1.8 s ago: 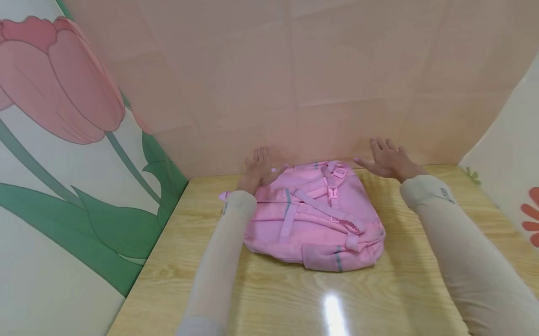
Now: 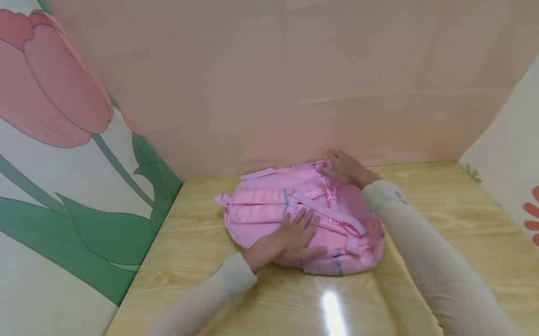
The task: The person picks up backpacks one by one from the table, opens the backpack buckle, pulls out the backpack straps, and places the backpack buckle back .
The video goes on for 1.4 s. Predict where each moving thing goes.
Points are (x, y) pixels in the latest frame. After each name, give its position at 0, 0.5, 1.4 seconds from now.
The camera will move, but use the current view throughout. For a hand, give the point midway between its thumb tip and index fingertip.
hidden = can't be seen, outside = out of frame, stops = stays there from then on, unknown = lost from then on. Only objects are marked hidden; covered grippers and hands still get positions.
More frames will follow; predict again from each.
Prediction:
right hand: (334, 161) (315, 169) (311, 179)

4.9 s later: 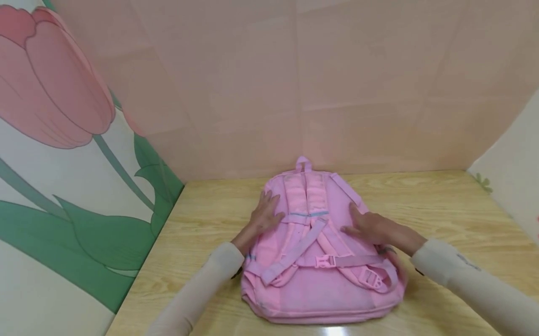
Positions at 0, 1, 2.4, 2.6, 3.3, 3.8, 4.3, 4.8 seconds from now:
left hand: (291, 205) (321, 226) (329, 259) stops
right hand: (356, 217) (355, 230) (340, 259) (341, 256) (343, 251) (343, 252) (343, 252) (348, 254)

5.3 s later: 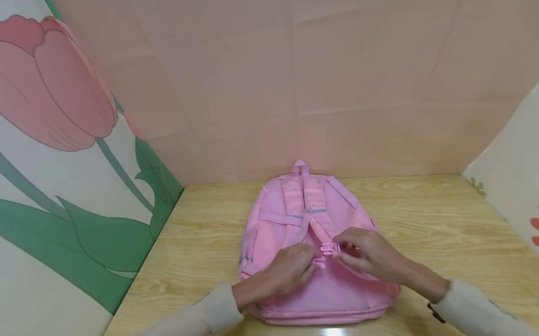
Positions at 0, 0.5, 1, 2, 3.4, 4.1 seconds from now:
left hand: (330, 263) (332, 274) (328, 261) (335, 242) (339, 246) (339, 246)
right hand: (344, 250) (343, 251) (343, 249) (342, 250) (356, 251) (356, 254)

